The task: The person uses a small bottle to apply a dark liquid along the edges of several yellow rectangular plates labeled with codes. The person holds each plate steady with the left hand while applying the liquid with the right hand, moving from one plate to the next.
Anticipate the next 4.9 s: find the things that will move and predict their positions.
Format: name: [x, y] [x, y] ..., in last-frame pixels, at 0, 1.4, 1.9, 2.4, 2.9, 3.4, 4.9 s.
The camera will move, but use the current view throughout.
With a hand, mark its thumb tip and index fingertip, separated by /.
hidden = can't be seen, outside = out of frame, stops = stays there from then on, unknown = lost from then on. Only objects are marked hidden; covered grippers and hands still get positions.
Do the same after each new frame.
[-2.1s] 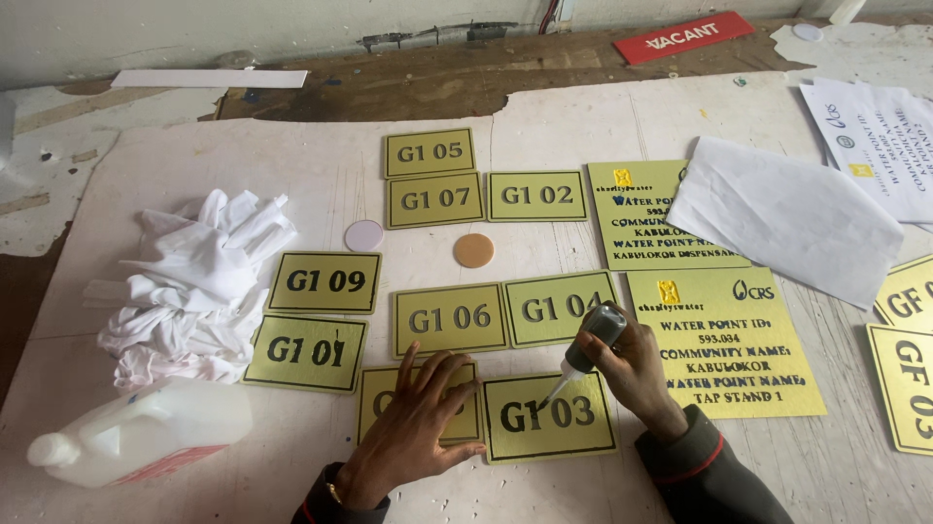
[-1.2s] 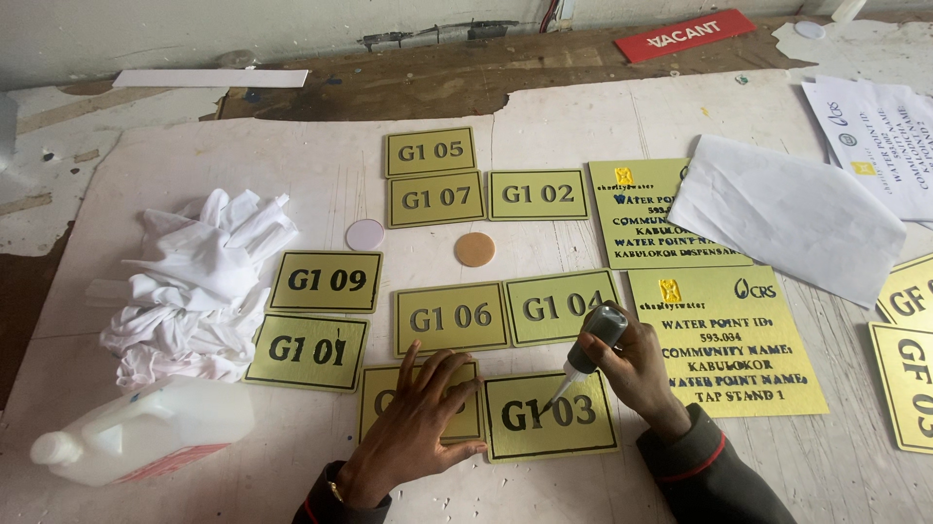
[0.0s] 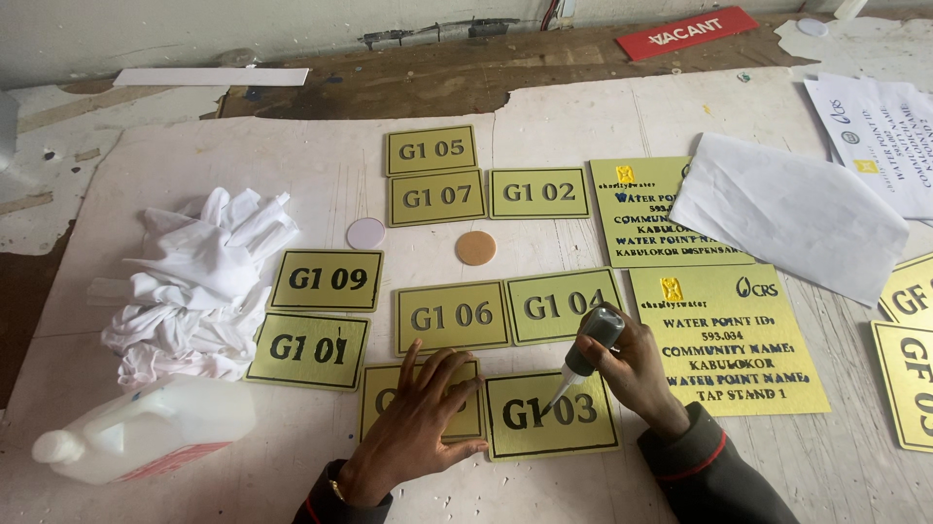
small squeeze bottle of dark ink with nozzle: [593, 342] [592, 342] [594, 344] [595, 344] [595, 344] [597, 343] [614, 328]
right hand: [579, 338]/[584, 345] [578, 339]/[585, 347] [579, 341]/[587, 347] [580, 343]/[586, 349] [581, 342]/[586, 348] [582, 342]/[587, 348] [598, 325]/[604, 328]

